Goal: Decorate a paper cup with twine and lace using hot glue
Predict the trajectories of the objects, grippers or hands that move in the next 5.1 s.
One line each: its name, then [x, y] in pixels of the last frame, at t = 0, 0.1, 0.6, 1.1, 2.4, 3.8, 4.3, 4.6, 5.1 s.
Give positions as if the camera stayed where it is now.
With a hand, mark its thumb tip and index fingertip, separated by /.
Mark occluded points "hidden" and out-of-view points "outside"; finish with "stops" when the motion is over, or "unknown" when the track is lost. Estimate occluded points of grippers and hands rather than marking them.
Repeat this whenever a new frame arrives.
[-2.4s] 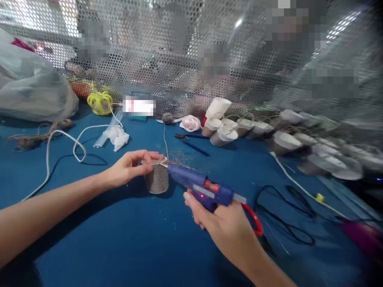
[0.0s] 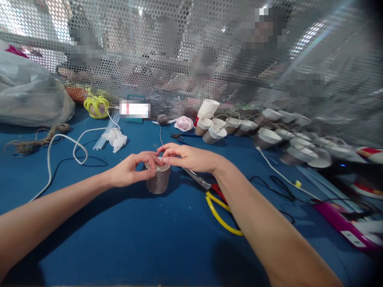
twine-wrapped paper cup: [158, 179] [158, 179] [157, 179] [156, 187] [159, 188] [161, 193] [161, 195] [161, 192] [165, 189]
twine strand: [161, 140] [161, 140] [166, 143] [171, 148] [170, 147] [169, 149] [169, 148] [174, 147] [164, 153]
left hand: [157, 173]/[154, 175] [156, 172]/[153, 175] [156, 167]/[152, 170] [157, 170]/[153, 173] [154, 169]/[152, 171] [161, 182]/[156, 181] [167, 179]/[163, 184] [163, 178]/[158, 181] [163, 177]/[157, 180]
right hand: [163, 160]/[163, 167] [162, 161]/[167, 169] [171, 159]/[176, 167] [177, 170]/[182, 179] [175, 173]/[179, 179] [171, 175]/[177, 181] [171, 176]/[176, 183] [178, 166]/[176, 171] [167, 147]/[161, 149]

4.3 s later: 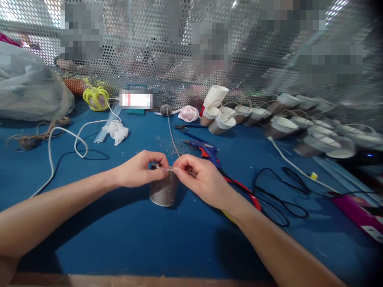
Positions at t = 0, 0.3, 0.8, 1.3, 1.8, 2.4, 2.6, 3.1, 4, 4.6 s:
twine-wrapped paper cup: [163, 188] [164, 185] [167, 182] [163, 166] stops
blue hot glue gun: [205, 151] [205, 151] [205, 150] [206, 150] [218, 146] [206, 170] [206, 170] [206, 170] [208, 163] [206, 164]
twine strand: [172, 140] [177, 138] [166, 144] [169, 132] stops
left hand: [170, 172]/[166, 177] [166, 171]/[161, 174] [166, 170]/[159, 173] [161, 160]/[154, 162] [159, 158]/[152, 162] stops
right hand: [175, 168]/[179, 175] [181, 158]/[180, 163] [170, 138]/[163, 141] [207, 159]/[216, 159] [204, 156]/[208, 166] [191, 177]/[202, 195] [192, 176]/[204, 194] [191, 177]/[205, 197] [196, 171]/[200, 182] [193, 171]/[200, 184]

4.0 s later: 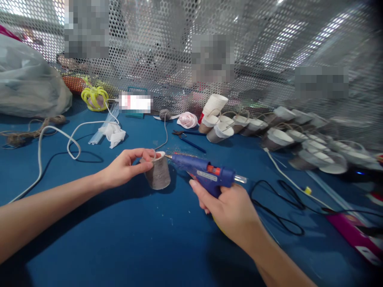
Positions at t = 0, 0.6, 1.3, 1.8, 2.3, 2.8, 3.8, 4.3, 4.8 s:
twine-wrapped paper cup: [159, 172] [159, 172] [157, 173] [158, 173] [158, 172] [158, 171] [157, 172] [159, 179] [161, 182]
blue hot glue gun: [205, 173] [204, 175] [198, 180] [199, 180] [206, 173] [206, 170] [208, 162] [211, 157] [210, 158]
left hand: [156, 163]/[151, 168] [155, 163]/[148, 168] [156, 161]/[150, 167] [155, 163]/[150, 167] [154, 162]/[149, 167] [152, 163]/[147, 167] [150, 164]/[145, 166] [154, 175]/[149, 179] [155, 184]/[151, 186]
right hand: [192, 181]/[196, 193] [189, 181]/[196, 195] [184, 186]/[188, 199] [185, 186]/[193, 205] [192, 180]/[199, 195] [190, 180]/[193, 193] [194, 170]/[194, 180] [205, 161]/[205, 169] [168, 153]/[168, 170]

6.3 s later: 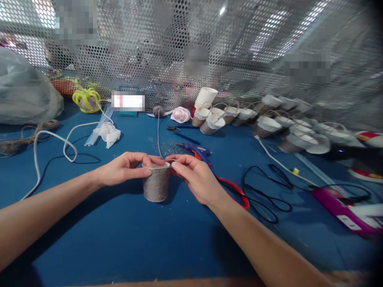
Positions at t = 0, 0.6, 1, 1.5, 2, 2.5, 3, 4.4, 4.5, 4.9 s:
twine-wrapped paper cup: [156, 183] [155, 183] [154, 183] [150, 188] [149, 185] [149, 182] [150, 182] [149, 182] [148, 183] [146, 191]
left hand: [152, 170]/[150, 175] [150, 171]/[149, 175] [146, 173]/[144, 172] [159, 179]/[150, 180] [155, 178]/[147, 178] [131, 123]/[130, 145] [139, 144]/[142, 150] [129, 140]/[137, 138] [138, 142]/[144, 143] [158, 180]/[154, 178]
right hand: [172, 163]/[176, 167] [170, 163]/[175, 166] [169, 164]/[173, 168] [165, 166]/[169, 171] [165, 165]/[169, 170] [165, 167]/[170, 171] [165, 166]/[170, 171] [165, 167]/[169, 172] [165, 167]/[169, 172] [161, 169]/[166, 175]

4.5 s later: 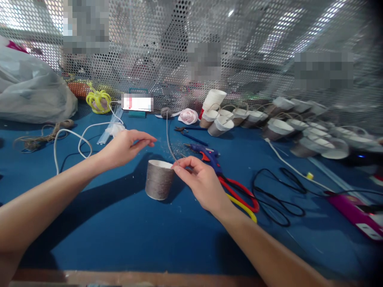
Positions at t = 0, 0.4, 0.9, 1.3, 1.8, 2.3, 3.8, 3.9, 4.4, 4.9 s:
twine-wrapped paper cup: [159, 180] [157, 188] [164, 183] [163, 182] [168, 178] [171, 170] [162, 163] stops
blue hot glue gun: [207, 154] [207, 154] [207, 154] [207, 154] [207, 154] [207, 154] [206, 162] [205, 167] [202, 168] [200, 169]
twine strand: [168, 141] [168, 142] [168, 140] [168, 139] [164, 141] [163, 131] stops
left hand: [149, 141]/[155, 143] [168, 178]/[164, 176] [171, 172]/[166, 172] [167, 172]/[164, 175] [166, 166]/[162, 170] [163, 161]/[161, 164] [159, 153]/[154, 156] stops
right hand: [175, 166]/[179, 171] [172, 167]/[176, 174] [176, 166]/[180, 171] [175, 168]/[177, 174] [174, 140]/[167, 143] [207, 145]/[205, 148] [191, 170]/[193, 180] [188, 172]/[198, 187] [188, 174]/[194, 188] [187, 176]/[192, 188]

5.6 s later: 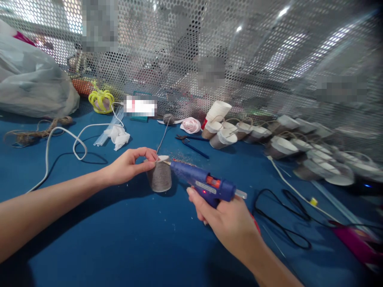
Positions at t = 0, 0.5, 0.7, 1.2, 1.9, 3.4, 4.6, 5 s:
twine-wrapped paper cup: [160, 175] [160, 175] [160, 175] [161, 175] [162, 175] [162, 176] [160, 191] [156, 190]
blue hot glue gun: [204, 183] [204, 182] [203, 184] [202, 184] [205, 178] [205, 175] hidden hidden
twine strand: [163, 138] [163, 138] [163, 138] [163, 138] [163, 138] [163, 138] [167, 139] [171, 138]
left hand: [158, 163]/[152, 167] [156, 163]/[151, 166] [156, 163]/[152, 167] [156, 164]/[152, 166] [155, 163]/[152, 166] [155, 164]/[151, 166] [158, 185]/[155, 188] [155, 180]/[153, 182]
right hand: [188, 188]/[197, 208] [189, 187]/[195, 204] [189, 187]/[194, 203] [189, 187]/[193, 202] [192, 183]/[196, 199] [193, 182]/[198, 196] [174, 164]/[164, 168] [164, 173]/[173, 181]

